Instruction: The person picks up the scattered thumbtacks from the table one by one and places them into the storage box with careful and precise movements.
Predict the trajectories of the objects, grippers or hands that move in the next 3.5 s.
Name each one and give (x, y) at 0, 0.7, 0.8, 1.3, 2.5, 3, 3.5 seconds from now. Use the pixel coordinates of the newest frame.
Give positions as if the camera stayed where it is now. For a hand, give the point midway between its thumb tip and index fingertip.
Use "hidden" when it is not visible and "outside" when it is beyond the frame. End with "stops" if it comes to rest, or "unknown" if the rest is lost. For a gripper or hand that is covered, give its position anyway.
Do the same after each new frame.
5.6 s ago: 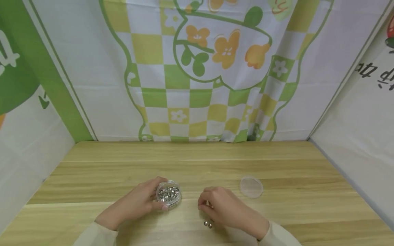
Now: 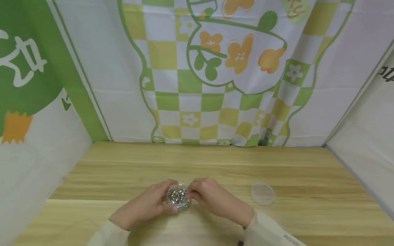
round clear storage box of thumbtacks: (179, 197) (180, 196) (187, 196) (209, 201) (212, 201) (214, 202) hidden
round translucent plastic lid: (263, 193) (263, 193) (263, 193) (262, 190) (212, 199) (213, 200) hidden
left hand: (175, 195) (178, 194) (183, 195) (203, 197) (207, 195) (207, 195) unknown
right hand: (182, 196) (206, 188) (225, 188) (249, 184) (204, 199) (212, 191) unknown

